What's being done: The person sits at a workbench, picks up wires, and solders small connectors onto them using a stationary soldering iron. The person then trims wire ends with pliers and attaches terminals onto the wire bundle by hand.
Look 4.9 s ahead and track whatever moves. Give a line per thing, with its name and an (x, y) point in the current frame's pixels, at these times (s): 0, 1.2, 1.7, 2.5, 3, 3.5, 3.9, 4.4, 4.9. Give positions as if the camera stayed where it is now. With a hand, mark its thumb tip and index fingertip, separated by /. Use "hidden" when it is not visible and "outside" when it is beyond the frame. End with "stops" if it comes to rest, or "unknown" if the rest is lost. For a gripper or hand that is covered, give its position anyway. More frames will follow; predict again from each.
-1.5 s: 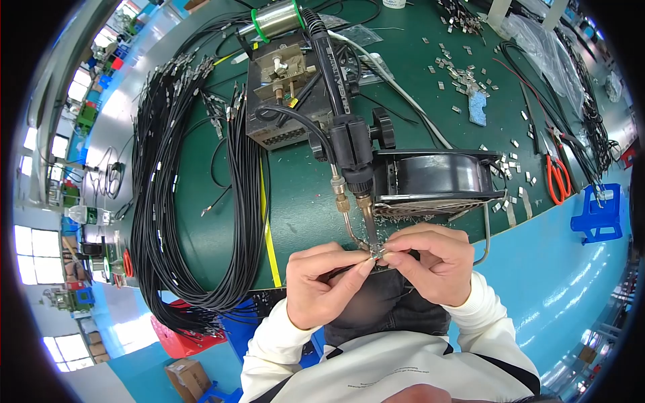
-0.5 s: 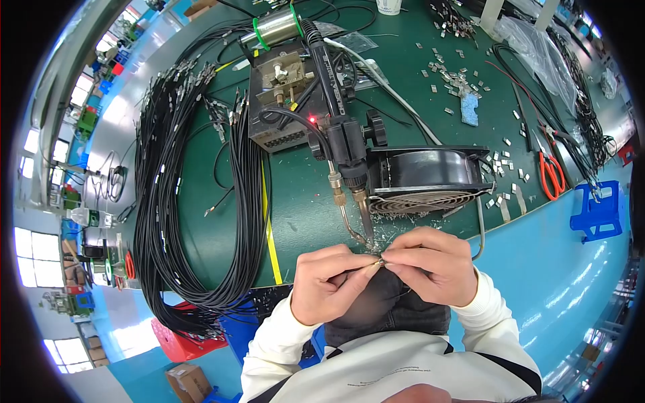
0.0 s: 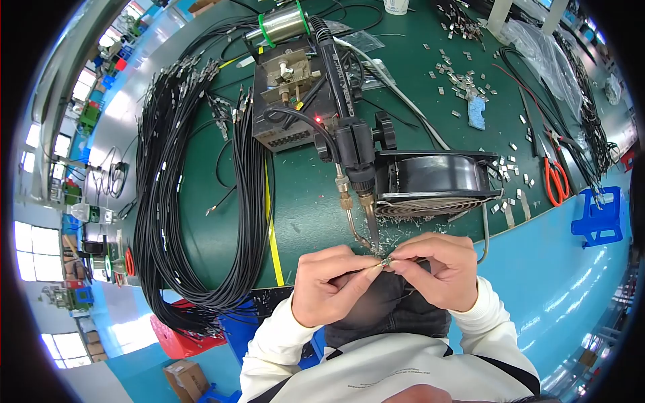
black cable with metal connector: (382, 263) (376, 255) (377, 255) (379, 258) (410, 289) (355, 305) (339, 312) (319, 320) (338, 322)

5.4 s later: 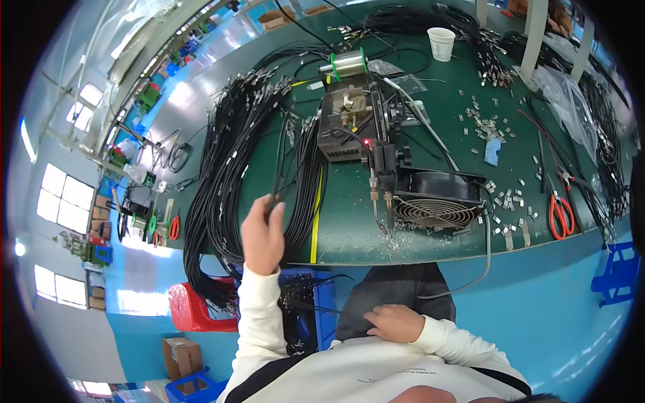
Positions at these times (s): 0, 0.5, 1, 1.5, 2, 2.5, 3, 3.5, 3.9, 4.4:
small bunch of black cables: (272, 204) (198, 231) (196, 236) (206, 240) (307, 306) (406, 306) (403, 290) (393, 292) (403, 297) (399, 299)
left hand: (283, 210)/(278, 201) (185, 217)/(192, 196) (193, 228)/(208, 209) (208, 226)/(218, 218) (305, 307)/(285, 302) (401, 310)/(397, 298) (392, 306)/(407, 285) (389, 297)/(405, 276) (395, 304)/(411, 286) (395, 308)/(409, 288)
right hand: (372, 331)/(374, 320) (369, 329)/(373, 319) (371, 333)/(372, 321) (369, 330)/(370, 317) (351, 354)/(353, 317) (434, 306)/(434, 291) (415, 293)/(411, 289) (394, 308)/(391, 290) (413, 298)/(411, 286) (411, 291)/(411, 283)

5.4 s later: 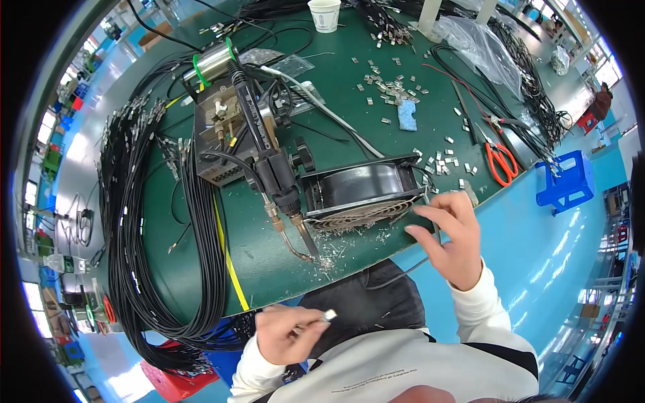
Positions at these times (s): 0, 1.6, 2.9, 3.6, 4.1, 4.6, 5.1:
small bunch of black cables: (300, 328) (292, 310) (333, 306) (322, 296) (306, 281) (299, 277) (298, 275)
small silver connector plug: (330, 315) (317, 297) (358, 292) (348, 281) (333, 267) (328, 262) (328, 260)
left hand: (322, 323)/(323, 319) (314, 305)/(312, 297) (343, 303)/(347, 298) (329, 290)/(332, 288) (323, 281)/(326, 282) (316, 275)/(324, 278) (314, 273)/(323, 275)
right hand: (417, 228)/(420, 216) (340, 258)/(337, 254) (366, 292)/(358, 286) (354, 285)/(347, 275) (343, 273)/(338, 260) (338, 269)/(334, 256) (337, 269)/(333, 256)

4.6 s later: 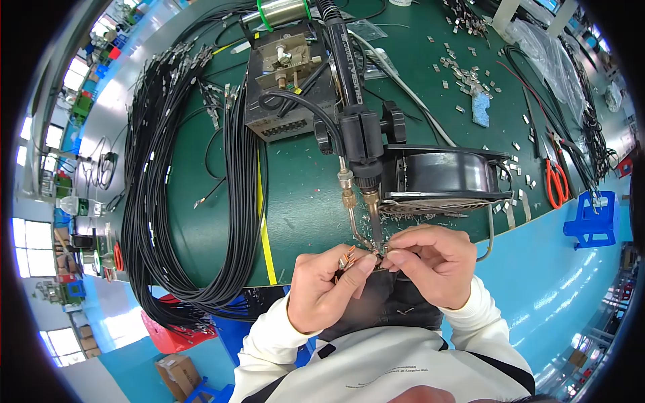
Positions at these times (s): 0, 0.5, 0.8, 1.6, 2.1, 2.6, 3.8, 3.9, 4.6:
small bunch of black cables: (348, 262) (346, 260) (346, 260) (346, 265) (345, 275) (347, 282) (366, 296) (366, 296) (374, 298)
small silver connector plug: (385, 252) (385, 249) (385, 249) (387, 254) (413, 251) (438, 247) (432, 243) stops
left hand: (367, 263)/(374, 268) (366, 261)/(374, 265) (365, 262)/(373, 265) (363, 263)/(372, 265) (367, 274)/(372, 270) (368, 283)/(378, 275) (380, 299)/(389, 293) (380, 299)/(389, 294) (385, 297)/(392, 287)

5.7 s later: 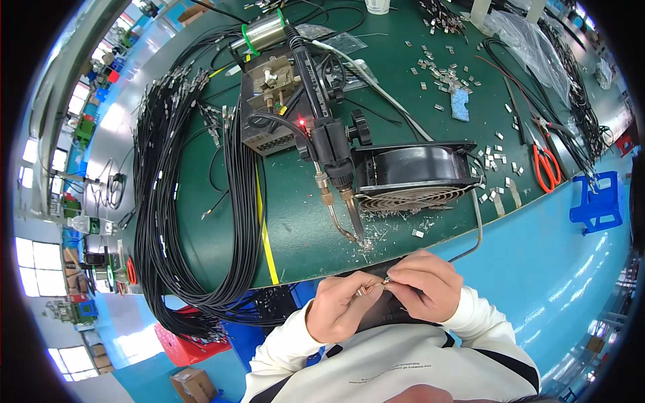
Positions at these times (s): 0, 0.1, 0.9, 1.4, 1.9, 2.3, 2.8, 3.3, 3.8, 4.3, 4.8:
small bunch of black cables: (364, 290) (364, 290) (369, 295) (377, 299) (371, 293) (368, 316) (387, 307) (371, 299) (373, 297) stops
left hand: (376, 291)/(380, 289) (376, 293)/(380, 291) (378, 296)/(384, 292) (377, 299)/(387, 293) (379, 295)/(387, 284) (374, 309)/(384, 302) (389, 304)/(396, 296) (376, 299)/(382, 293) (380, 298)/(385, 295) (380, 300)/(385, 294) (388, 302)/(390, 296)
right hand: (392, 280)/(392, 273) (392, 283)/(391, 275) (398, 291)/(395, 284) (405, 293)/(403, 292) (393, 285)/(397, 281) (397, 308)/(401, 304) (413, 286)/(417, 283) (392, 294)/(395, 285) (396, 296)/(398, 292) stops

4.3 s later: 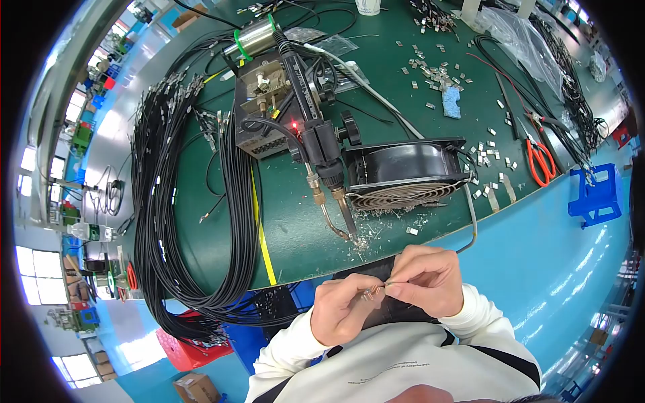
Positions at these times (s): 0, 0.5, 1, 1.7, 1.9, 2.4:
right hand: (389, 293)/(391, 288) (389, 295)/(395, 290) (391, 295)/(393, 292) (399, 287)/(407, 282) (417, 274)/(426, 265) (392, 287)/(390, 278)

